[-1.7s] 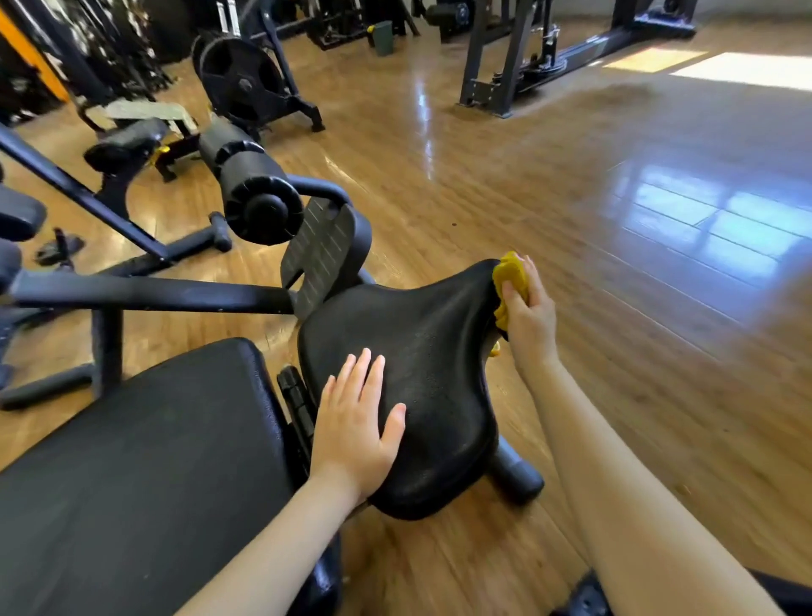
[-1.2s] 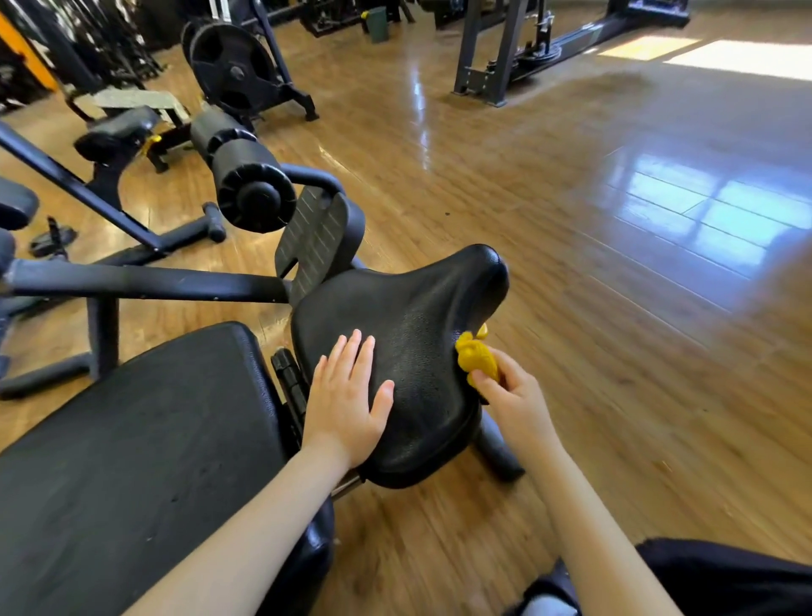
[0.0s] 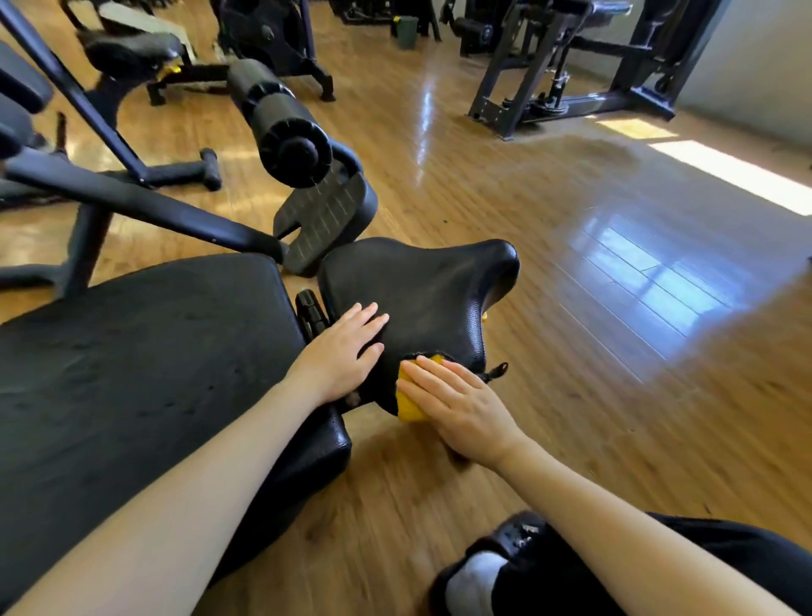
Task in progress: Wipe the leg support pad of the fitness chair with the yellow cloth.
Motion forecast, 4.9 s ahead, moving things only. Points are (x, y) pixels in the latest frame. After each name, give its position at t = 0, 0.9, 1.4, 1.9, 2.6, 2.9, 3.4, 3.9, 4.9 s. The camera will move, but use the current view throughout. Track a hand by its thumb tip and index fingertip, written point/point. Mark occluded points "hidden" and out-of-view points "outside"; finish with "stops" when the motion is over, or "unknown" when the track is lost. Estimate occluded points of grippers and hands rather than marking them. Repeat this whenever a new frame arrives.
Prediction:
yellow cloth: (414, 392) (417, 400) (463, 357) (479, 333) (453, 338) (488, 263) (429, 246) (467, 239) (522, 251)
left hand: (381, 340)/(388, 307) (380, 334)/(387, 305) (379, 332)/(388, 307) (376, 329)/(386, 308) (378, 329)/(384, 302) (381, 323)/(379, 300) (377, 306)/(359, 273) stops
right hand: (421, 413)/(401, 379) (430, 408)/(401, 379) (474, 363)/(455, 331) (466, 345)/(463, 311) (445, 334)/(437, 310) (485, 255)/(473, 245) (409, 238)/(431, 254) (451, 244)/(459, 250) (513, 241)/(507, 246)

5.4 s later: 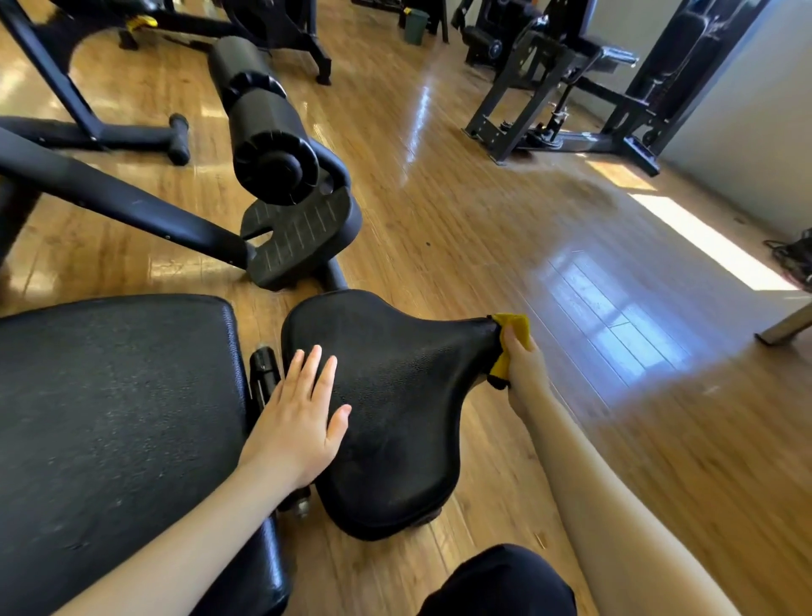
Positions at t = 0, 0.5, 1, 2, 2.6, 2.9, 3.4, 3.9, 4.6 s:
yellow cloth: (509, 343) (459, 307) (355, 287) (454, 313) (511, 335) (503, 373) (476, 380) (359, 361) (335, 451)
left hand: (347, 405)/(328, 351) (347, 395)/(327, 343) (346, 397)/(329, 343) (342, 404)/(328, 347) (346, 399)/(328, 347) (347, 404)/(327, 350) (331, 411)/(312, 358) (195, 504)/(151, 438) (131, 534)/(92, 478)
right hand: (505, 326)/(499, 328) (442, 298)/(459, 319) (333, 282)/(351, 295) (440, 320)/(451, 322) (509, 323)/(498, 322) (498, 364)/(490, 367) (462, 380)/(483, 354) (357, 369)/(352, 327) (336, 457)/(318, 413)

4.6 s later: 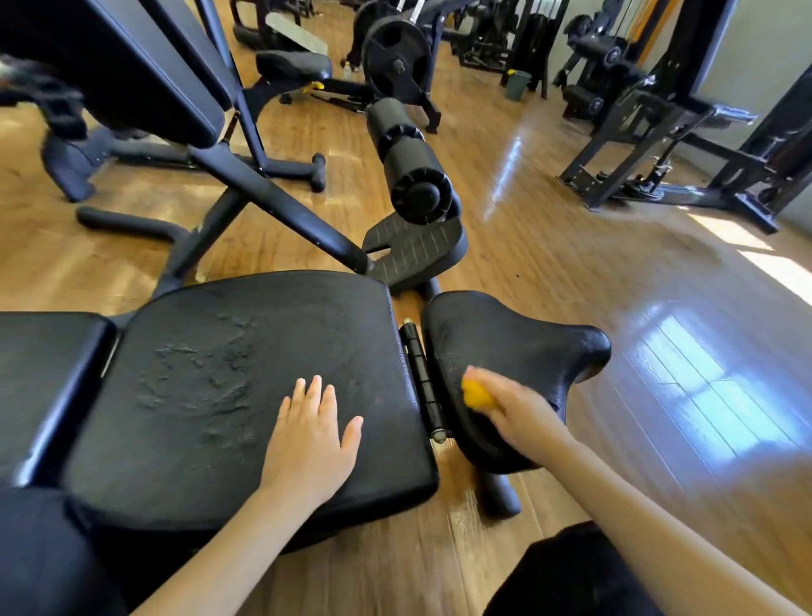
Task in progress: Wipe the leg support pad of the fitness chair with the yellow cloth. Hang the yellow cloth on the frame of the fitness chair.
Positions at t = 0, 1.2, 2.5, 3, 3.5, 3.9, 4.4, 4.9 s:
yellow cloth: (477, 392) (357, 455) (211, 313) hidden outside hidden hidden outside
left hand: (356, 407)/(327, 372) (298, 467)/(285, 417) outside unknown
right hand: (479, 395)/(465, 364) (354, 471)/(355, 426) (174, 322)/(219, 314) unknown

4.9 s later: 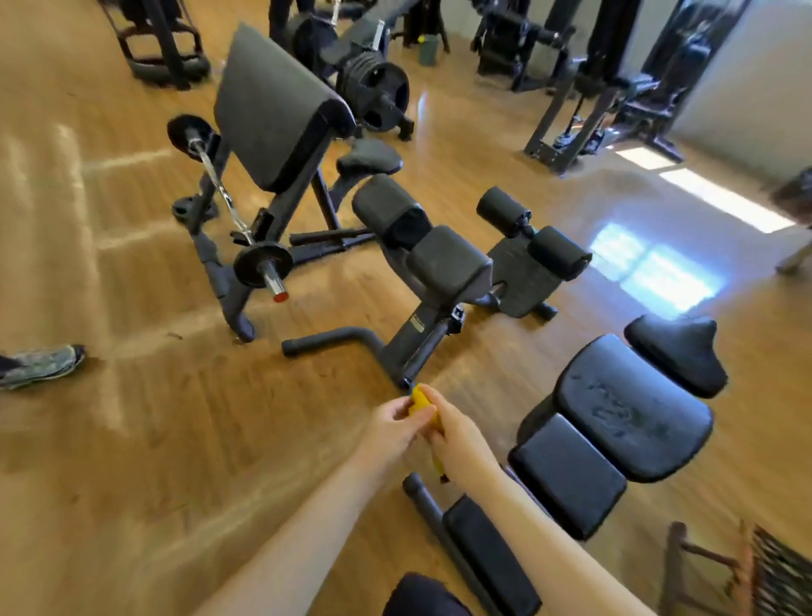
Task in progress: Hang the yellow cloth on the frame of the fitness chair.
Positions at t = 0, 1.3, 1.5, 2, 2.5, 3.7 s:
yellow cloth: (424, 409) (430, 247) (441, 246) (425, 245) (427, 255) (420, 361)
left hand: (430, 413)/(432, 411) (448, 228)/(445, 225) (436, 229)/(440, 230) (435, 222)/(440, 225) (415, 231)/(425, 236) (419, 337)/(421, 339)
right hand: (422, 422)/(416, 383) (442, 245)/(444, 229) (456, 229)/(449, 236) (430, 229)/(430, 234) (460, 244)/(449, 243) (436, 366)/(438, 364)

